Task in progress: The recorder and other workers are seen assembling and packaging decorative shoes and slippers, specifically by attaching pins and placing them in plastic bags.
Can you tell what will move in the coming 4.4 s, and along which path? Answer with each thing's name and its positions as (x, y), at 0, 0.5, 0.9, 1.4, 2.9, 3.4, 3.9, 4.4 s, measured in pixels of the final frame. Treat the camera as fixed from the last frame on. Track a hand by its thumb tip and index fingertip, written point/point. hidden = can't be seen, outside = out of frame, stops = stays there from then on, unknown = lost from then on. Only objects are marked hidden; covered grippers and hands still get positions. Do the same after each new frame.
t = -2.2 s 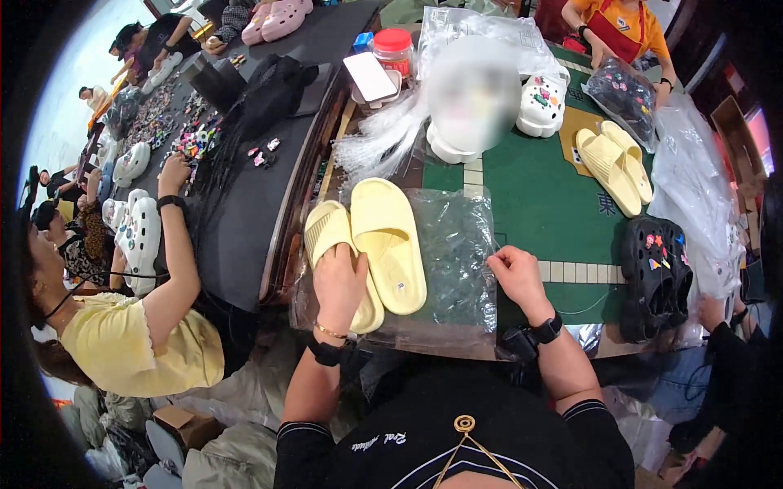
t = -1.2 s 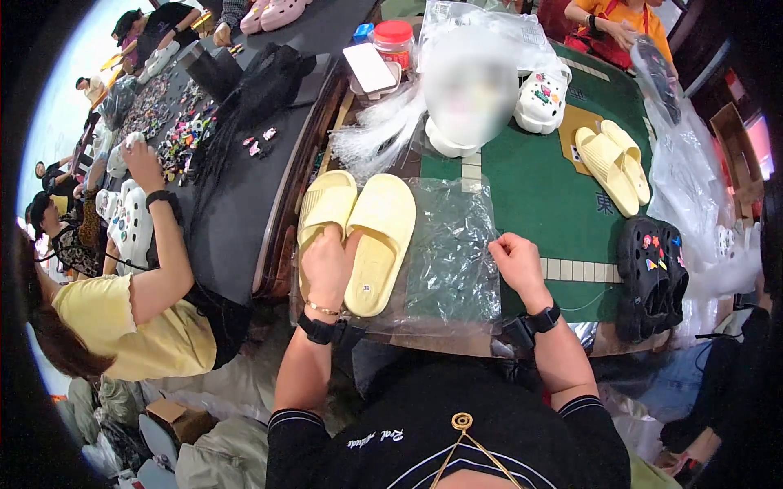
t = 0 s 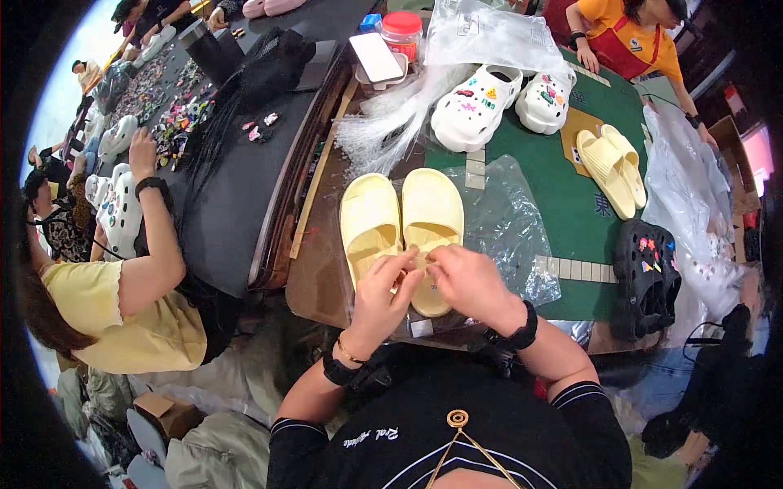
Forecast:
thin clear plastic loop fastener: (418, 259) (406, 256) (407, 288) (392, 252) hidden hidden hidden hidden
left hand: (417, 276)/(411, 253) (306, 244)/(317, 250) (374, 274)/(373, 280) (366, 252)/(360, 248) (419, 253)/(409, 259) (419, 242)/(409, 252) (424, 243)/(409, 250) (345, 188)/(333, 194)
right hand: (435, 269)/(438, 259) (499, 261)/(494, 254) (452, 309)/(439, 301) (432, 276)/(426, 267) (457, 205)/(451, 194) (448, 197)/(446, 190) (440, 187)/(436, 179) (439, 184)/(436, 174)

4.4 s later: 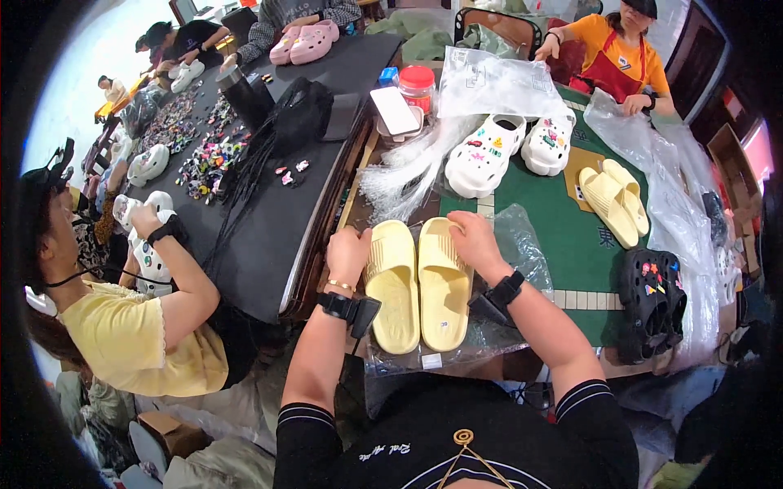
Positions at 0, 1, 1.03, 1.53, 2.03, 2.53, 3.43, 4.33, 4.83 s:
pale yellow slide slipper: (393, 286) (393, 286) (393, 286) (393, 286) (393, 286) (393, 286) (393, 286) (402, 299) (415, 285)
left hand: (367, 231)/(356, 237) (418, 237)/(416, 235) (418, 237)/(416, 235) (418, 238)/(417, 236) (417, 239)/(415, 237) (418, 239)/(415, 237) (418, 239)/(417, 237) (416, 247)/(404, 215) (409, 238)/(398, 216)
right hand: (452, 228)/(450, 218) (430, 228)/(425, 224) (430, 228)/(425, 224) (429, 231)/(423, 228) (429, 230)/(423, 228) (426, 235)/(421, 233) (429, 233)/(424, 231) (550, 169)/(548, 160) (438, 302)/(447, 300)

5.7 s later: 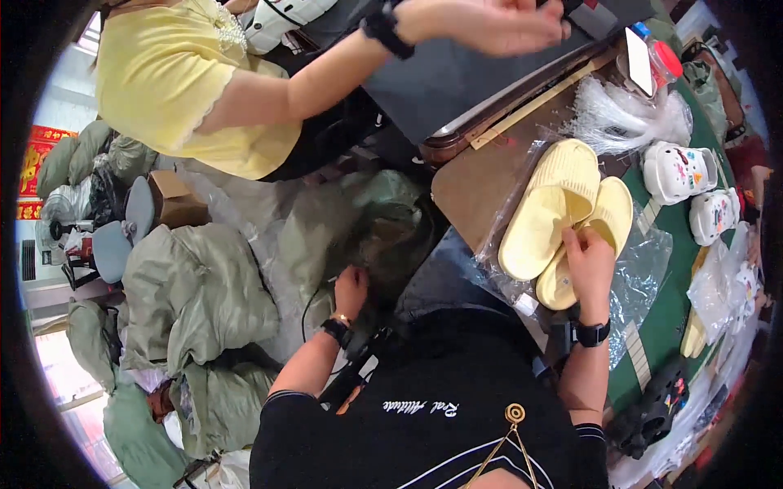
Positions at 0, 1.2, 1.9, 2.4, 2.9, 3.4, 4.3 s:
pale yellow slide slipper: (596, 235) (595, 235) (589, 232) (589, 224) (580, 228) (570, 231) (570, 231)
pale yellow slide slipper: hidden hidden (365, 248) (375, 250) (618, 240) (613, 188) (597, 178)
pale yellow slide slipper: hidden hidden hidden (353, 294) (533, 326) (599, 254) (580, 247)
clear plastic bag: hidden hidden (363, 250) (359, 282) (595, 320) (591, 223) (597, 223)
left hand: (362, 272)/(359, 274) (427, 224)/(432, 243) (348, 257)/(339, 240) (314, 302)/(307, 273) (459, 365)/(473, 308) (562, 235)/(574, 210) (565, 221)/(566, 213)
right hand: (567, 229)/(576, 244) (565, 232)/(575, 252) (559, 232)/(567, 246) (561, 226)/(568, 239) (639, 248)/(628, 243) (665, 292)/(651, 288) (648, 268)/(641, 269)

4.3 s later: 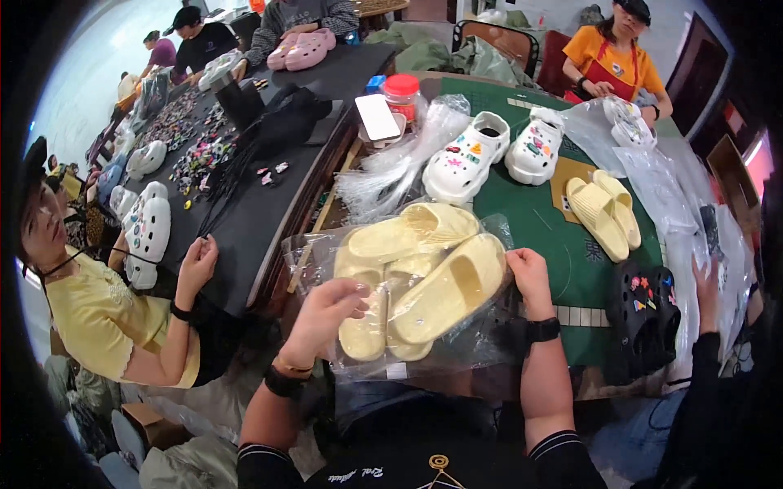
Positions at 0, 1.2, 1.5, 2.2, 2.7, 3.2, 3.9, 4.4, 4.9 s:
pale yellow slide slipper: (362, 293) (362, 293) (362, 293) (362, 293) (362, 293) (362, 293) (364, 272) (265, 333) (323, 235)
pale yellow slide slipper: (410, 279) (410, 279) (410, 279) (410, 279) (410, 279) (410, 279) (414, 295) (325, 363) (440, 305)
pale yellow slide slipper: (410, 233) (401, 242) (380, 260) (260, 219) (237, 183) (243, 188) (242, 200) stops
pale yellow slide slipper: (450, 289) (387, 301) (375, 323) (301, 284) (298, 212) (280, 220) stops
clear plastic bag: (414, 271) (417, 273) (434, 278) (441, 257) (436, 251) (434, 249) (431, 248) (418, 266) (436, 271)
left hand: (363, 299)/(367, 291) (390, 285)/(390, 269) (361, 303)/(366, 293) (274, 272)/(266, 265) (262, 183)/(256, 183) (260, 219)/(239, 193) (393, 290)/(380, 293) (282, 361)/(275, 356) (329, 309)/(320, 289)
right hand: (509, 252)/(506, 257) (515, 263)/(516, 270) (515, 265)/(523, 275) (537, 267)/(545, 274) (536, 266)/(544, 272) (536, 263)/(545, 272) (521, 272)/(530, 277) (521, 277)/(528, 277) (522, 276)/(524, 278)

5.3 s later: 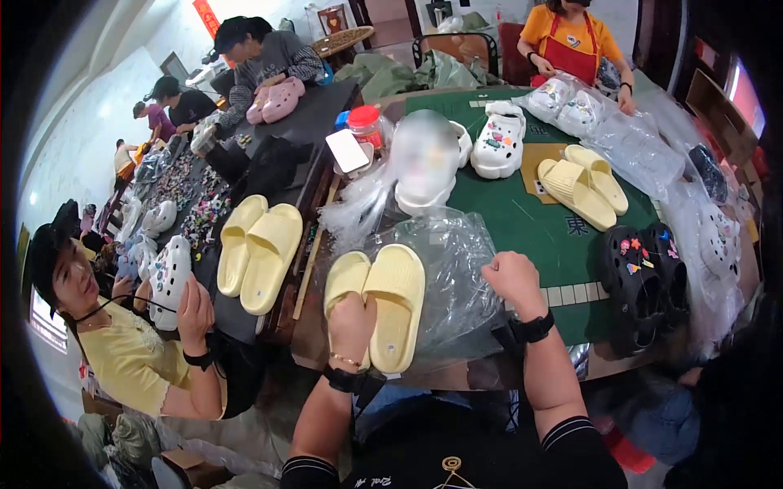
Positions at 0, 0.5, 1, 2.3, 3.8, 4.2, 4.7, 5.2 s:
pale yellow slide slipper: (346, 293) (337, 294) (305, 303) stops
pale yellow slide slipper: (394, 307) (393, 303) (375, 265) stops
pale yellow slide slipper: (239, 243) (239, 243) (239, 243) (374, 284) (356, 314) stops
pale yellow slide slipper: (272, 258) (272, 258) (275, 248) (425, 312) (409, 306) stops
clear plastic bag: (438, 279) (437, 291) (464, 279) stops
left hand: (371, 294)/(359, 308) (371, 295)/(357, 304) (286, 259)/(275, 256) (408, 316)/(391, 295) (344, 333)/(329, 315) (335, 356)/(330, 335) outside/(324, 485) (437, 359)/(439, 335)
right hand: (487, 269)/(496, 272) (502, 283)/(516, 284) (502, 282)/(519, 271) (500, 277)/(511, 267) (431, 309)/(437, 272) (447, 305)/(450, 280) (444, 324)/(442, 309) (462, 325)/(458, 314)

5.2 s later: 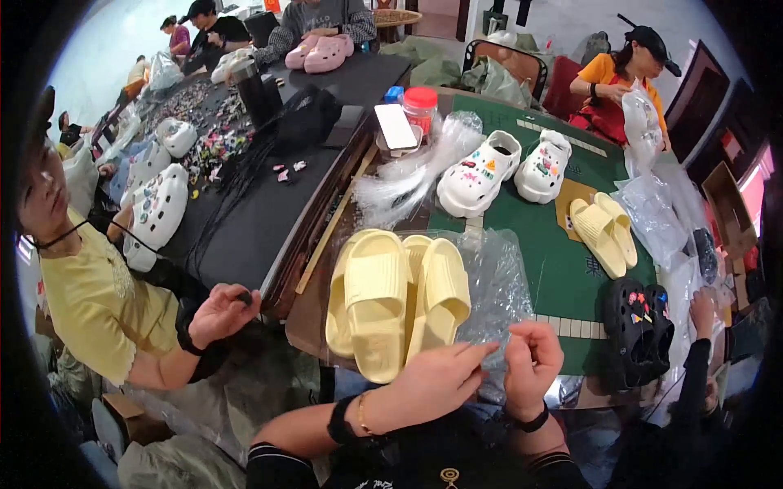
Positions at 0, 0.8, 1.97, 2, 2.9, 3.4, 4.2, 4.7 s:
pale yellow slide slipper: (439, 302) (439, 302) (439, 302) (439, 302) (444, 307) (447, 303) (435, 323) (435, 323)
thin clear plastic loop fastener: hidden hidden hidden hidden hidden hidden (469, 258) (439, 251)
left hand: (481, 371)/(487, 347) (418, 334)/(428, 337) (368, 319)/(358, 323) (370, 320)/(359, 322) (362, 243)/(350, 241) (430, 230)/(425, 226) (461, 248)/(456, 242) (444, 254)/(444, 247)
right hand: (512, 341)/(511, 329) (459, 358)/(466, 321) (435, 341)/(441, 341) (436, 336)/(442, 336) (433, 319)/(439, 314) (434, 319)/(441, 306) (482, 289)/(478, 273) (447, 254)/(443, 245)

